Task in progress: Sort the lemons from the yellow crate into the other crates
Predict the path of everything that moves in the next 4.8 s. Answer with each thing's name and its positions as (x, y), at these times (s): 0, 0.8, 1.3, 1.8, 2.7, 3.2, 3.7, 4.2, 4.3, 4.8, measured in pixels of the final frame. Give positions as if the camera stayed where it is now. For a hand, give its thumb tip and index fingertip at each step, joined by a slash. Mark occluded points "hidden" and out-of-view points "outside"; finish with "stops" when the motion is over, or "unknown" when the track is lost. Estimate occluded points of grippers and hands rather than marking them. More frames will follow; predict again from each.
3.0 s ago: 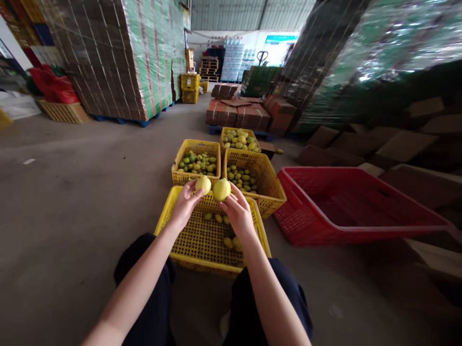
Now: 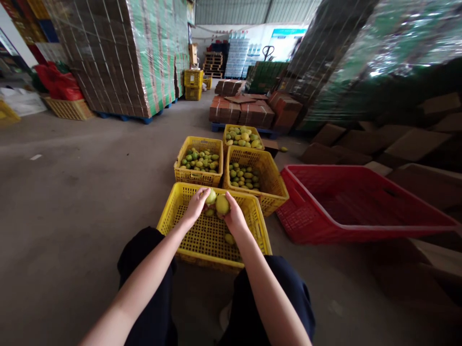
small yellow-green lemon: (210, 197) (208, 198) (213, 192) (209, 196) (209, 186) (208, 187) (207, 190) (205, 194) (204, 195) (202, 201)
large yellow lemon: (222, 205) (223, 203) (224, 200) (225, 199) (225, 194) (222, 193) (221, 196) (220, 198) stops
left hand: (212, 187)/(212, 195) (206, 188)/(209, 198) (217, 197)/(211, 190) (211, 201)/(212, 189) (205, 191)/(204, 180) (207, 189)/(206, 186) (204, 188)/(206, 184) (204, 184)/(206, 196) (203, 183)/(207, 198) (204, 185)/(207, 199)
right hand: (225, 191)/(221, 198) (223, 193)/(221, 201) (230, 186)/(218, 199) (212, 205)/(224, 191) (227, 196)/(229, 193) (230, 192)/(227, 190) (225, 194)/(220, 193) (226, 194)/(220, 194) (225, 194)/(221, 196) (221, 194)/(215, 196)

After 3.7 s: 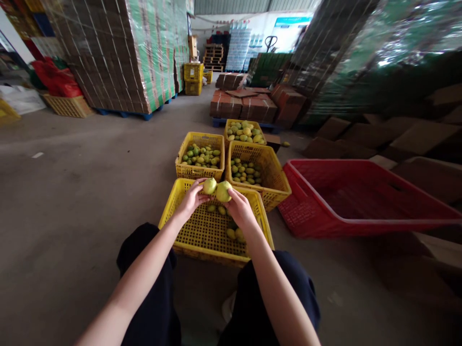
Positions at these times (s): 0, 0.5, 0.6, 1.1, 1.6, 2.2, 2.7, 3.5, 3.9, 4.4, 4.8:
small yellow-green lemon: (209, 185) (207, 190) (206, 191) (205, 196) (204, 197) (213, 185) (212, 184) (209, 186) (207, 187) (202, 190) (204, 193)
left hand: (207, 183)/(208, 180) (206, 179)/(209, 191) (205, 179)/(209, 193) (206, 180)/(210, 195) (203, 184)/(206, 195) (215, 189)/(212, 177) (209, 185)/(207, 177) (206, 180)/(207, 182) (205, 181)/(207, 184) (202, 177)/(208, 184) (202, 180)/(205, 182)
right hand: (228, 189)/(222, 189) (228, 188)/(223, 189) (227, 189)/(223, 191) (223, 189)/(218, 192) (222, 186)/(215, 198) (222, 195)/(236, 183) (224, 195)/(233, 182) (227, 190)/(227, 187) (228, 189)/(225, 185) (233, 184)/(224, 188) (232, 183)/(228, 187)

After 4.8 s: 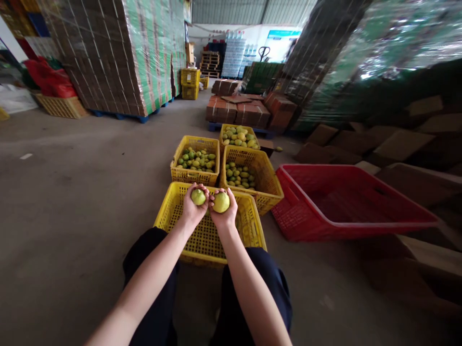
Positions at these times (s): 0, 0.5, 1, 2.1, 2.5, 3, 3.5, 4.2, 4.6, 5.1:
small yellow-green lemon: (198, 197) (195, 200) (197, 209) (204, 192) (201, 197) (200, 199) (200, 204) (198, 191) (196, 194) (198, 197)
large yellow lemon: (221, 202) (223, 208) (228, 218) (225, 197) (227, 198) (224, 203) (228, 209) (223, 193) (223, 196) (225, 201)
left hand: (197, 184)/(199, 186) (200, 181)/(198, 197) (208, 192)/(201, 212) (198, 184)/(209, 182) (202, 184)/(206, 185) (200, 183)/(200, 193) (202, 182)/(202, 200) (197, 184)/(201, 179) (195, 186)/(199, 185) (193, 183)/(197, 191)
right hand: (225, 187)/(222, 191) (222, 192)/(221, 204) (222, 198)/(226, 216) (231, 188)/(225, 188) (231, 185)/(226, 186) (232, 182)/(224, 192) (229, 188)/(227, 202) (229, 188)/(224, 184) (229, 189)/(224, 185) (229, 188)/(225, 191)

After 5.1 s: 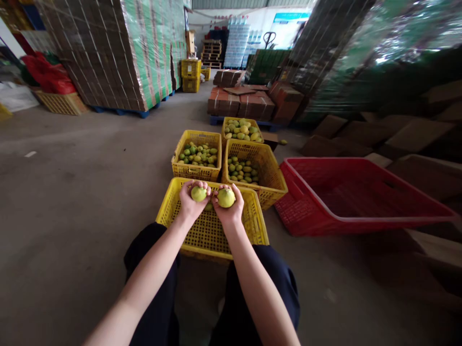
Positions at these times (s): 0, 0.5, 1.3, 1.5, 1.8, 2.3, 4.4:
small yellow-green lemon: (199, 193) (198, 198) (205, 219) (192, 215) (195, 225) (199, 225) hidden
large yellow lemon: (226, 197) (225, 200) (246, 203) (251, 205) (253, 208) (264, 214) hidden
left hand: (193, 179)/(197, 188) (196, 179)/(199, 193) (206, 211)/(210, 211) (193, 206)/(197, 209) (196, 217)/(200, 220) (199, 199)/(203, 202) (191, 216)/(191, 214)
right hand: (230, 183)/(226, 187) (227, 185)/(225, 191) (250, 196)/(248, 191) (255, 199)/(253, 193) (258, 201)/(256, 198) (268, 206)/(267, 204) (212, 225)/(210, 222)

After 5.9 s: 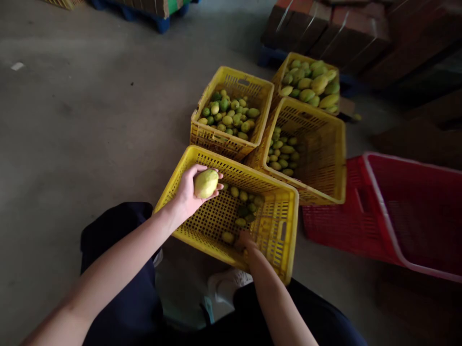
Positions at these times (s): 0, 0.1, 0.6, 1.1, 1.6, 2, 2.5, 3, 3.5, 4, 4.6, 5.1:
large yellow lemon: (206, 184) (211, 182) (223, 181) (217, 197) (234, 221) (230, 206) (227, 203) (229, 204) (240, 214) (233, 217) (247, 223) (299, 233)
dark green lemon: hidden hidden (276, 213) (256, 216) (264, 227) (258, 216) (251, 223) (252, 218) (254, 211) (256, 203) (247, 192) (260, 216)
left hand: (208, 169)/(215, 170) (210, 165)/(215, 166) (216, 162)/(237, 167) (211, 170)/(223, 185) (234, 191)/(243, 210) (226, 173)/(238, 191) (230, 176)/(237, 195) (237, 185)/(237, 196) (238, 192)/(244, 193) (237, 190)/(238, 192) (245, 183)/(249, 187) (275, 243)/(273, 201)

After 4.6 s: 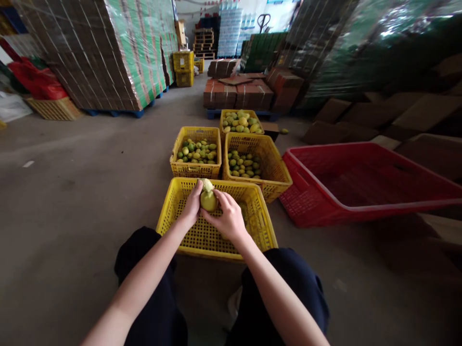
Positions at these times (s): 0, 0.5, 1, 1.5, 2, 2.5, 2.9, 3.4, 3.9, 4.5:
large yellow lemon: (209, 200) (228, 190) (228, 191) (228, 191) (218, 193) (217, 200) (215, 202) (222, 201) (222, 201) (230, 192)
dark green lemon: (207, 186) (209, 189) (210, 193) (210, 190) (204, 191) (204, 198) (201, 200) (206, 199) (206, 199) (212, 194)
left hand: (202, 180)/(209, 184) (220, 200)/(212, 180) (218, 204)/(212, 183) (204, 185)/(206, 184) (205, 183)/(209, 190) (200, 183)/(208, 191) (203, 186)/(205, 195) (207, 189)/(210, 195) (212, 195)/(209, 196) (218, 205)/(211, 187)
right hand: (203, 208)/(208, 189) (227, 197)/(229, 178) (227, 197)/(231, 180) (229, 198)/(231, 184) (222, 197)/(220, 190) (216, 198)/(216, 199) (220, 197)/(217, 200) (223, 188)/(214, 199) (221, 192)/(222, 194) (223, 200)/(229, 184)

